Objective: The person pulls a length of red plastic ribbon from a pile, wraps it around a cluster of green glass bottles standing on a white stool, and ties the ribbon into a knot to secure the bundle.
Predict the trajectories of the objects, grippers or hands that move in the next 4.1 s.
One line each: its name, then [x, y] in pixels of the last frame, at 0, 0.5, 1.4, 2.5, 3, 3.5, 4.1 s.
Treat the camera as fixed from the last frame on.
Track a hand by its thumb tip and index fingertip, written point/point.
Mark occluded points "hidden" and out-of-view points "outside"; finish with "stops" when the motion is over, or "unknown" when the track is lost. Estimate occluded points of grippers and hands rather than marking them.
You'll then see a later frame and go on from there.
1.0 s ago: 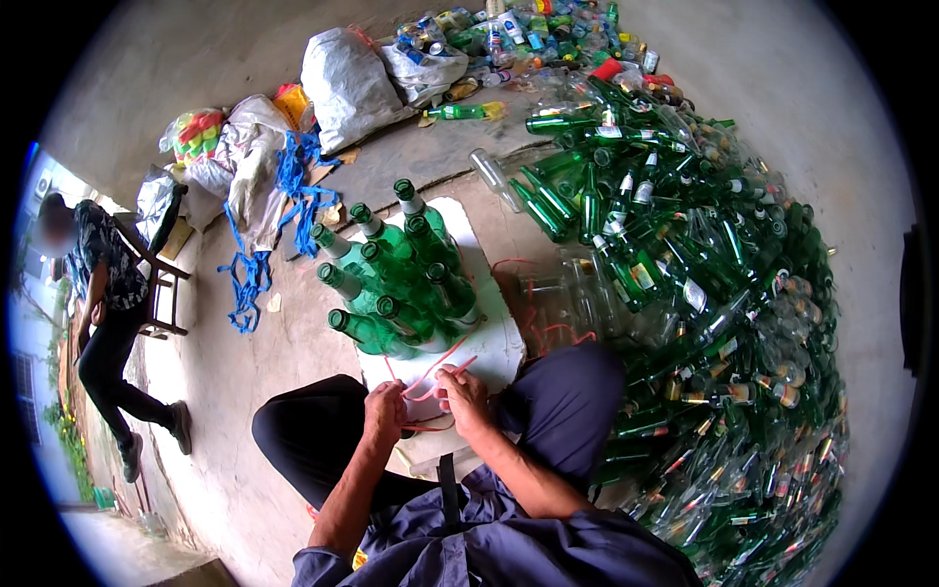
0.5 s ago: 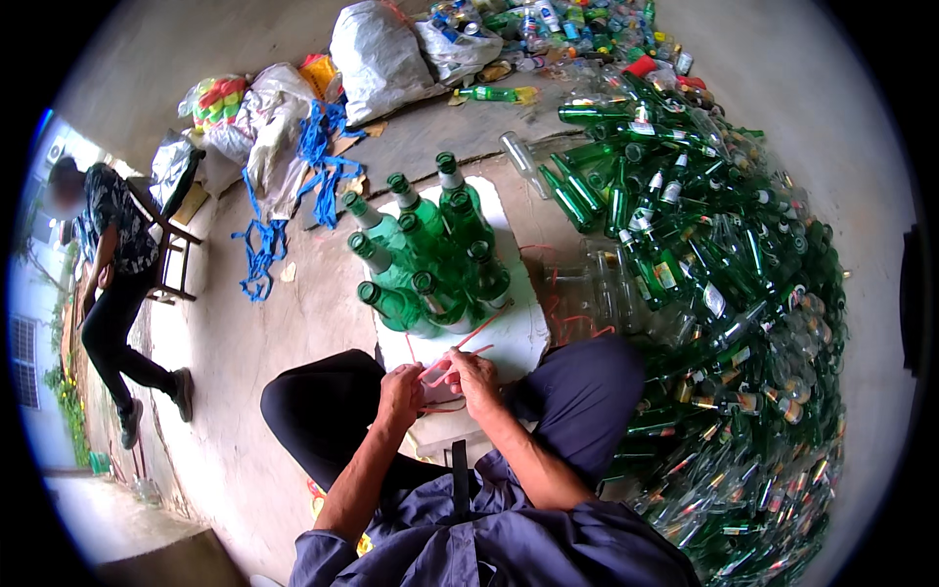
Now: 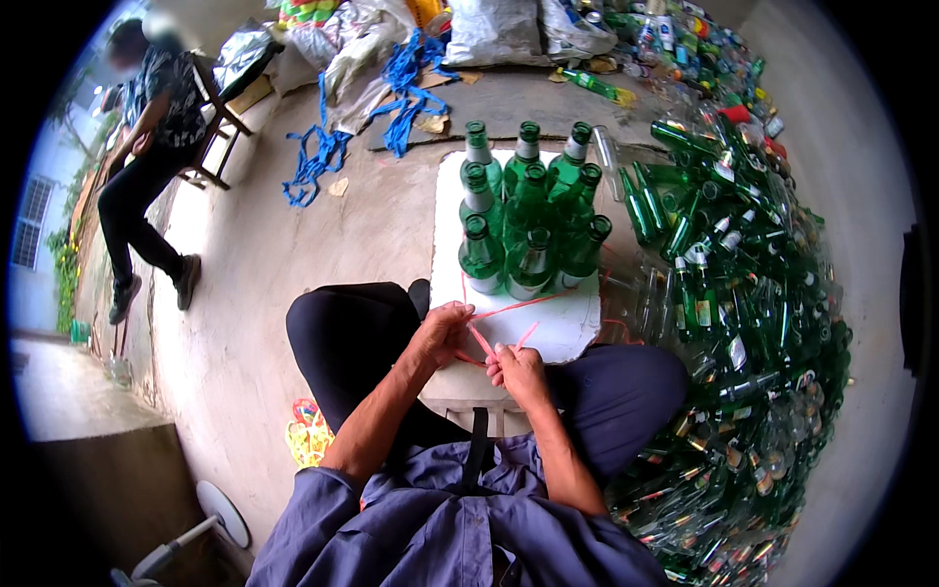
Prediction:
red plastic ribbon: [478, 332] [488, 310] [499, 305] [489, 307] [480, 298] [487, 296] [488, 294]
left hand: [469, 307]/[459, 317] [475, 307]/[482, 306] [481, 309]/[482, 314] [479, 306]/[476, 309] [462, 276]/[449, 280] [459, 274]/[447, 277] [465, 268]/[453, 269]
right hand: [500, 344]/[489, 364] [512, 307]/[492, 308] [516, 315]/[513, 303] [491, 310]/[484, 311] [492, 312]/[493, 331] [509, 312]/[511, 331] [510, 316]/[517, 332]

